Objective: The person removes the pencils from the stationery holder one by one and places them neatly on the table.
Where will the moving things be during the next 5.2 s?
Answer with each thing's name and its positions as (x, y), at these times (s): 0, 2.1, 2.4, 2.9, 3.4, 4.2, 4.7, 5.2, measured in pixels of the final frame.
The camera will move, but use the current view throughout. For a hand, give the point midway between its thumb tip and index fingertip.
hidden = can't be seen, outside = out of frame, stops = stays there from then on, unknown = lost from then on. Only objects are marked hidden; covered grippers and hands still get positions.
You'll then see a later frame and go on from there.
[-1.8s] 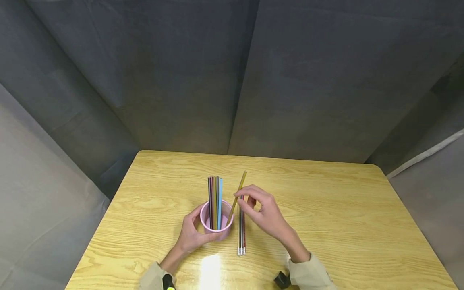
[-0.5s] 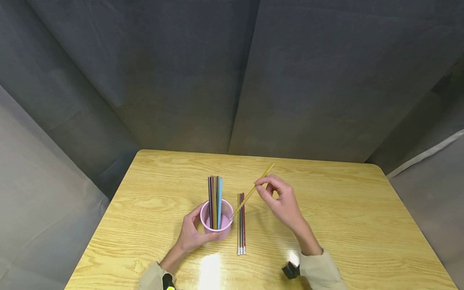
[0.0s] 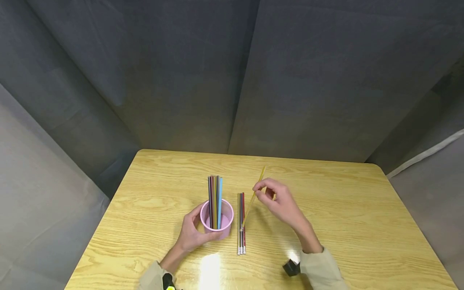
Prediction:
yellow pencil: (252, 199) (247, 223) (246, 223) (248, 233) stops
right hand: (264, 191) (256, 206) (254, 202) (245, 200) (235, 204) stops

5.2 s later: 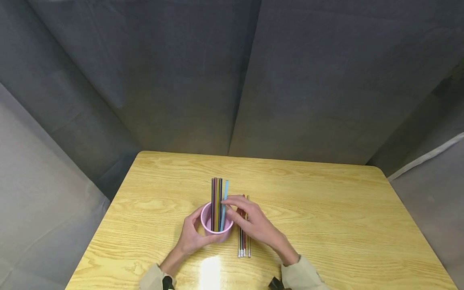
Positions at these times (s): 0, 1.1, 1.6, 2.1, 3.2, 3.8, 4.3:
light blue pencil: (225, 205) (227, 207) (231, 205) (237, 202) (249, 201) (248, 220) hidden
right hand: (235, 206) (237, 208) (240, 207) (248, 201) (260, 194) (256, 209) unknown

